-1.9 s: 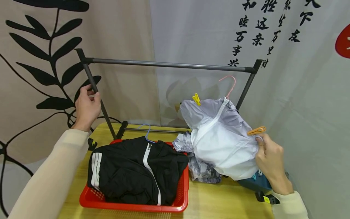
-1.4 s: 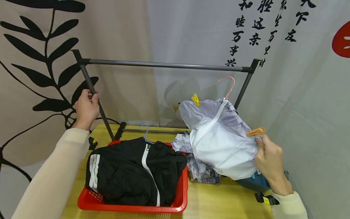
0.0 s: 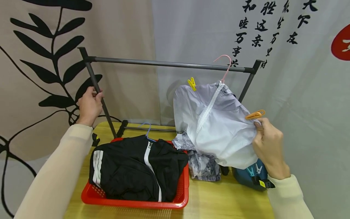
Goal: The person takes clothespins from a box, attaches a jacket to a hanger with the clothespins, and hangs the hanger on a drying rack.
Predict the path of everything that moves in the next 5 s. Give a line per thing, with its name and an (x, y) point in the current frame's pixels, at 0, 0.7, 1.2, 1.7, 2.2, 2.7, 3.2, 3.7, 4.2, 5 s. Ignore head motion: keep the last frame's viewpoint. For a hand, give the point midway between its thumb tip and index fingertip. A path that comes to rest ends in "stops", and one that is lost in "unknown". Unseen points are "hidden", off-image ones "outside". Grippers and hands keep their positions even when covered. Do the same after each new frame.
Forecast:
black zip jacket on blue hanger: (140, 168) (140, 168) (140, 168) (140, 168) (140, 168) (140, 168) (140, 168) (140, 168) (141, 164) (144, 155)
left hand: (97, 91) (98, 91) (98, 91) (98, 94) (99, 102) (126, 130) (123, 140) (122, 141) (124, 134) (120, 120)
right hand: (252, 122) (243, 121) (243, 122) (244, 124) (245, 129) (220, 141) (198, 150) (189, 151) (178, 148) (184, 143)

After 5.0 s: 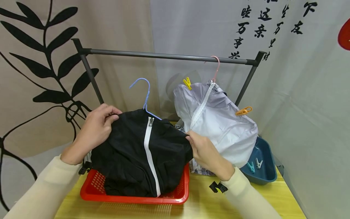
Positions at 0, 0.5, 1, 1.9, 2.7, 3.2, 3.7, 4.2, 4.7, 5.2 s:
black zip jacket on blue hanger: (142, 152) (149, 149) (156, 150) (159, 144) (160, 152) (159, 151) (162, 150) (161, 149) (157, 147) (155, 148)
left hand: (117, 116) (126, 110) (136, 110) (116, 117) (137, 128) (137, 124) (128, 130) (125, 126) (117, 127) (114, 128)
right hand: (183, 139) (189, 134) (195, 129) (210, 125) (198, 125) (203, 129) (211, 130) (214, 130) (256, 120) (258, 134)

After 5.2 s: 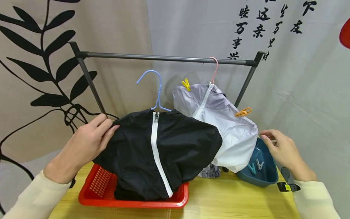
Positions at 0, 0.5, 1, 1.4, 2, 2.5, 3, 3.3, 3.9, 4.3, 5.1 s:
light gray clothespin: (260, 165) (260, 165) (259, 166) (259, 168) (259, 161) (259, 153) (264, 145) (274, 137) (283, 137) (267, 134) (215, 130)
right hand: (258, 135) (255, 154) (255, 161) (253, 163) (253, 157) (256, 148) (263, 140) (270, 134) (278, 128) (262, 124) (211, 123)

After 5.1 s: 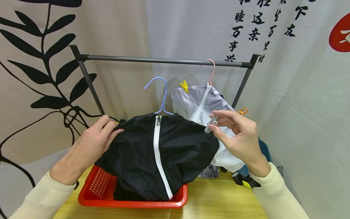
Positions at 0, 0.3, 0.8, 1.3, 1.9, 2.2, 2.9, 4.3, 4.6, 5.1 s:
light gray clothespin: (211, 124) (192, 122) (167, 116) (152, 113) (138, 115) (130, 118) (124, 125) (123, 124) (122, 124) (120, 124)
right hand: (209, 122) (188, 120) (163, 116) (146, 112) (132, 113) (126, 115) (119, 120) (134, 128) (147, 131) (169, 134)

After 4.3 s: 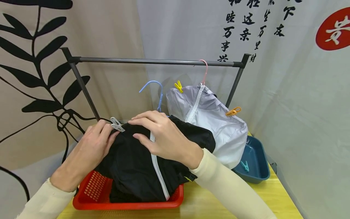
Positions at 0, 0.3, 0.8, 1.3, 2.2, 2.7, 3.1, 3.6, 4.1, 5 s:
light gray clothespin: (117, 125) (116, 125) (114, 126) (113, 126) (107, 127) (105, 129) stops
left hand: (113, 132) (113, 134) (112, 133) (110, 134) (104, 137) (102, 139) stops
right hand: (129, 129) (141, 132) (163, 135) (177, 134) (228, 121) (249, 120) (248, 134) (241, 156) (241, 166) (244, 167)

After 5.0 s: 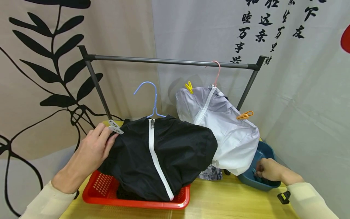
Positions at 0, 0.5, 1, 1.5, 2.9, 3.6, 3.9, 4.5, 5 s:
light gray clothespin: (115, 127) (116, 127) (116, 127) (117, 126) (121, 127) (122, 126) stops
turquoise clothespin: (256, 174) (258, 174) (260, 163) (266, 152) (239, 144) (219, 130) (213, 127) (206, 127) (201, 129)
left hand: (112, 136) (113, 136) (114, 136) (114, 135) (117, 135) (118, 134) stops
right hand: (253, 173) (254, 171) (256, 160) (264, 148) (236, 141) (216, 130) (212, 128) (205, 126) (199, 126)

